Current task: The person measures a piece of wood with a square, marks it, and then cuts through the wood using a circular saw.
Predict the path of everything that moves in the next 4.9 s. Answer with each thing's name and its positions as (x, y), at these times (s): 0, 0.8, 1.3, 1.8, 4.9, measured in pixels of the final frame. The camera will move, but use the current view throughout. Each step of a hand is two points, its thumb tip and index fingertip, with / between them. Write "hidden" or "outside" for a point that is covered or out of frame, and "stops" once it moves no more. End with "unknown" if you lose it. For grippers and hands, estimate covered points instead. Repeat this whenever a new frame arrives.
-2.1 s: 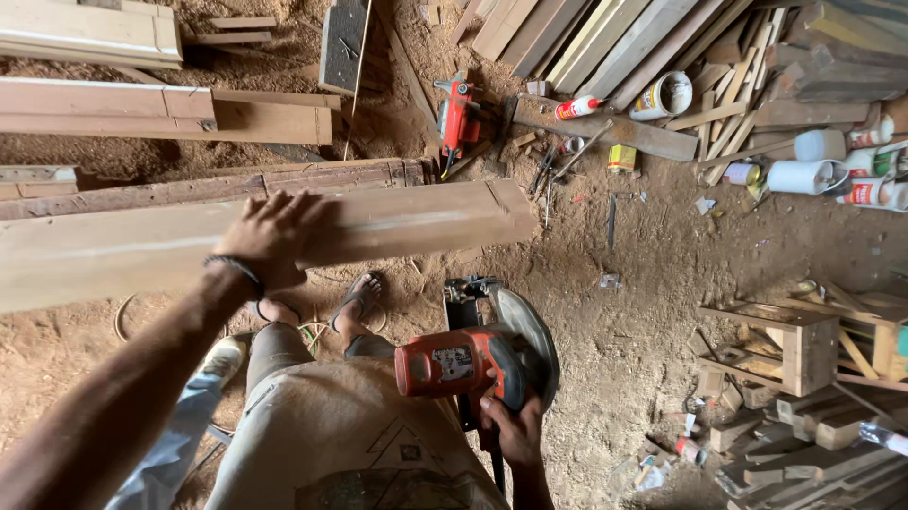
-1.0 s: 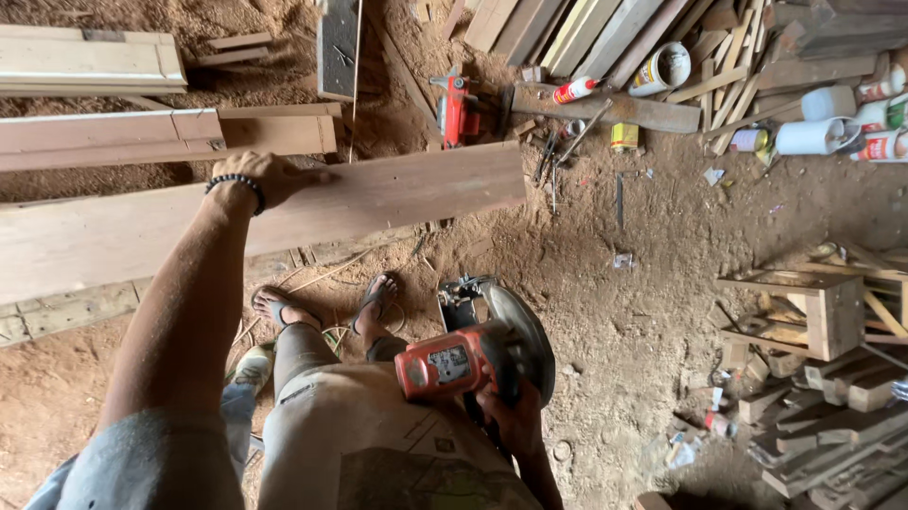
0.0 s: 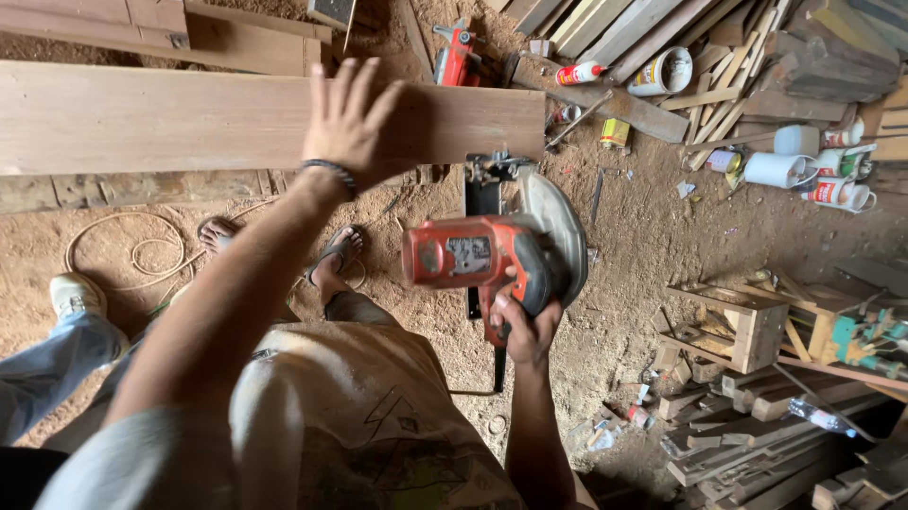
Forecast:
long wide wooden plank: (241, 120) (215, 134) (152, 117) (190, 146) hidden
red circular saw: (499, 248) (466, 302) (458, 299) (453, 301) (406, 276)
left hand: (361, 151)/(398, 90) (369, 195)/(384, 110) (383, 183)/(393, 104) (361, 202)/(384, 124) unknown
right hand: (503, 305)/(505, 283) (475, 345)/(475, 334) (477, 331)/(467, 350) (470, 330)/(457, 342) (206, 400)/(184, 389)

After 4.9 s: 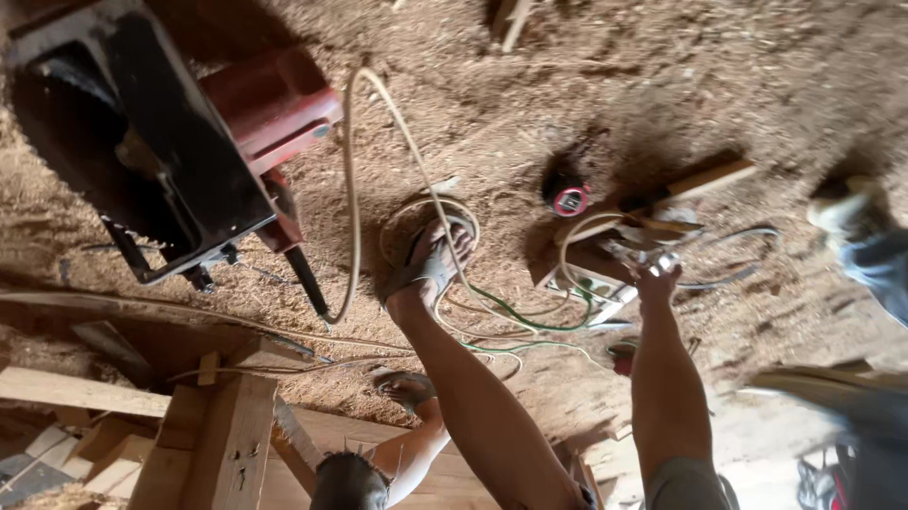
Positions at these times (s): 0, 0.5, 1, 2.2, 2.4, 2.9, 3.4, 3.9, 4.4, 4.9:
steel try square with black handle: hidden (712, 329) outside hidden outside outside outside outside outside outside
right hand: (664, 252)/(645, 258) (701, 327)/(746, 306) outside unknown

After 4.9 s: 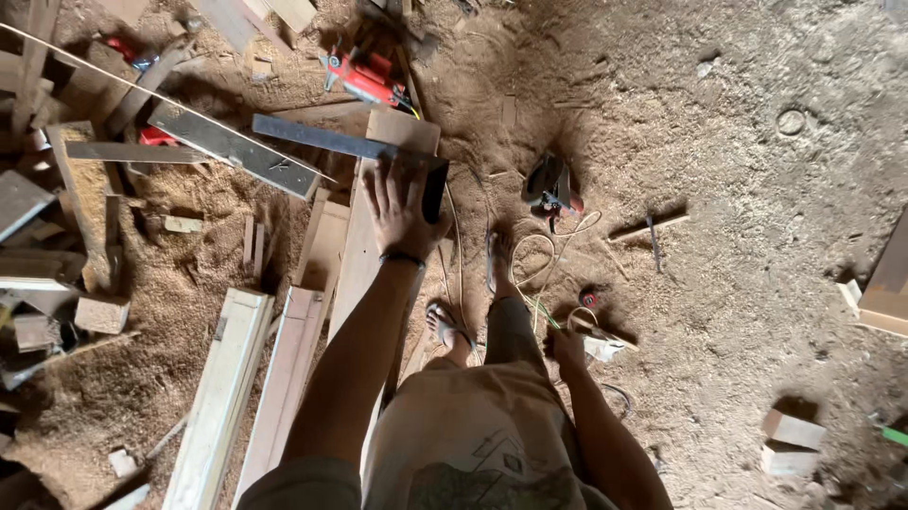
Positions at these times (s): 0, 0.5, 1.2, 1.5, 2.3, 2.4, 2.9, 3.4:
steel try square with black handle: (362, 147) (372, 83) (403, 23) outside outside outside outside (364, 149)
pink marking pen: hidden hidden hidden hidden outside outside outside (460, 145)
left hand: (443, 216)/(428, 166) (450, 149)/(430, 92) (472, 23)/(454, 2) outside outside outside outside (471, 195)/(439, 169)
right hand: (544, 320)/(545, 328) (500, 162)/(509, 170) outside outside outside outside outside (463, 177)/(469, 176)

